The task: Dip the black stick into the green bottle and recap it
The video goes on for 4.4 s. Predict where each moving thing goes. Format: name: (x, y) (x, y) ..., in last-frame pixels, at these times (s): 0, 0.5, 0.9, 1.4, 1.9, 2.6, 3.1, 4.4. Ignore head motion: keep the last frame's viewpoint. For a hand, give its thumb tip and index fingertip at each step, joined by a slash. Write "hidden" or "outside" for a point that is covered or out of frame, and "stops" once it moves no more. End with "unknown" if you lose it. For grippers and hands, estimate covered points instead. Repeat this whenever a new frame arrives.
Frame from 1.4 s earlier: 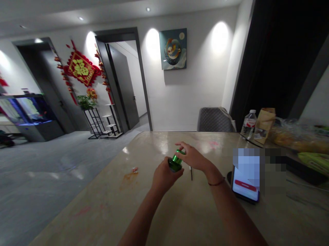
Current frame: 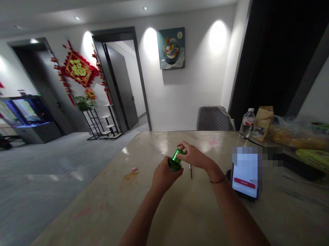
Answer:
right hand: (177, 155)/(177, 148) (177, 155)/(177, 148) (178, 153)/(179, 149) (178, 149)/(181, 154) (181, 145)/(178, 147) (176, 151)/(178, 148) (174, 153)/(177, 144) (177, 153)/(178, 147)

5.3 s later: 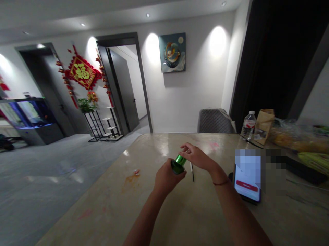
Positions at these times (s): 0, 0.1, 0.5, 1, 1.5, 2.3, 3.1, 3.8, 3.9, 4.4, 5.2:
shiny green bottle cap: (181, 159) (181, 159) (181, 159) (180, 158) (180, 159) (181, 160) (182, 160) (193, 151) (195, 156) (201, 162) (205, 163)
right hand: (180, 154)/(180, 149) (180, 155)/(179, 150) (180, 153)/(180, 148) (181, 155)/(180, 150) (181, 155)/(179, 152) (180, 155)/(179, 151) (182, 156)/(180, 152) (192, 154)/(191, 152) (196, 160)/(194, 160) (205, 167)/(201, 166) (207, 166)/(206, 158)

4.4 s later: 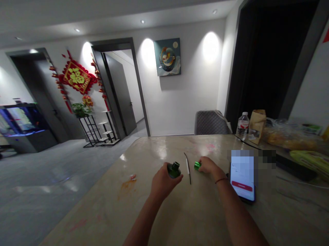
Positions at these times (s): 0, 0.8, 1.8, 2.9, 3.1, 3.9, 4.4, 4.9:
dark green glass bottle: (173, 172) (173, 171) (165, 161) (172, 169) stops
left hand: (181, 176)/(172, 169) (180, 176)/(172, 169) (173, 162)/(157, 152) (170, 175)/(167, 167) (167, 178)/(168, 175) (167, 177)/(168, 167) stops
right hand: (202, 169)/(198, 168) (204, 168)/(202, 160) (166, 178)/(160, 166) (172, 180)/(169, 167) (174, 175)/(174, 164) (172, 176)/(173, 165) (188, 161)/(187, 155) (191, 171)/(190, 169)

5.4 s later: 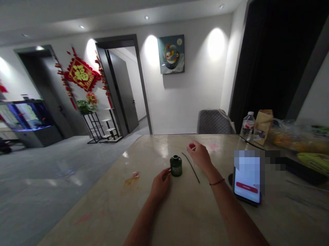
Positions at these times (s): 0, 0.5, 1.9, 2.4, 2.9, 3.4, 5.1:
thin black stick: (192, 166) hidden (188, 159) (185, 170) (185, 156) (191, 142) hidden
short white stick: (193, 149) (178, 151) hidden hidden hidden hidden hidden
right hand: (189, 147)/(189, 148) (180, 146)/(180, 146) (191, 167)/(190, 166) (189, 171)/(188, 171) (185, 153)/(186, 150) (187, 145)/(191, 143) unknown

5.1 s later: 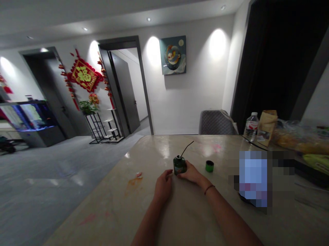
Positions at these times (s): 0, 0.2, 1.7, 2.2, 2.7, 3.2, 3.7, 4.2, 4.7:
dark green glass bottle: hidden (180, 163) (178, 156) stops
thin black stick: hidden (184, 148) (183, 140) stops
left hand: (169, 179)/(173, 171) (169, 178)/(173, 172) (171, 178)/(174, 177) (175, 184)/(178, 177) (174, 182)/(176, 182) (167, 180)/(163, 165) (169, 180)/(163, 165) (165, 181)/(169, 165) (167, 180)/(163, 165)

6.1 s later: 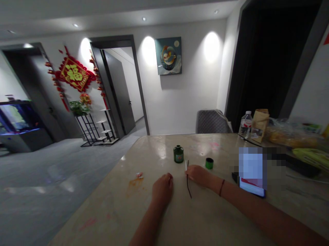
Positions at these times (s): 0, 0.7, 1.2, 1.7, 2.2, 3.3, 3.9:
dark green glass bottle: (178, 154) (178, 154) (178, 154) (178, 159) (174, 177) (174, 176) (173, 172)
shiny green bottle cap: (209, 163) (190, 151) (178, 142) (178, 148) (174, 163) (174, 163) (173, 159)
left hand: (171, 180)/(172, 180) (170, 180)/(172, 180) (169, 180)/(171, 180) (170, 180)/(171, 179) (178, 185)/(172, 174) (178, 186)/(171, 173) (175, 180)/(170, 181)
right hand: (188, 175)/(188, 177) (201, 158)/(197, 155) (177, 144)/(176, 139) (175, 157)/(177, 141) (174, 179)/(173, 155) (190, 162)/(186, 161) (186, 169)/(184, 167)

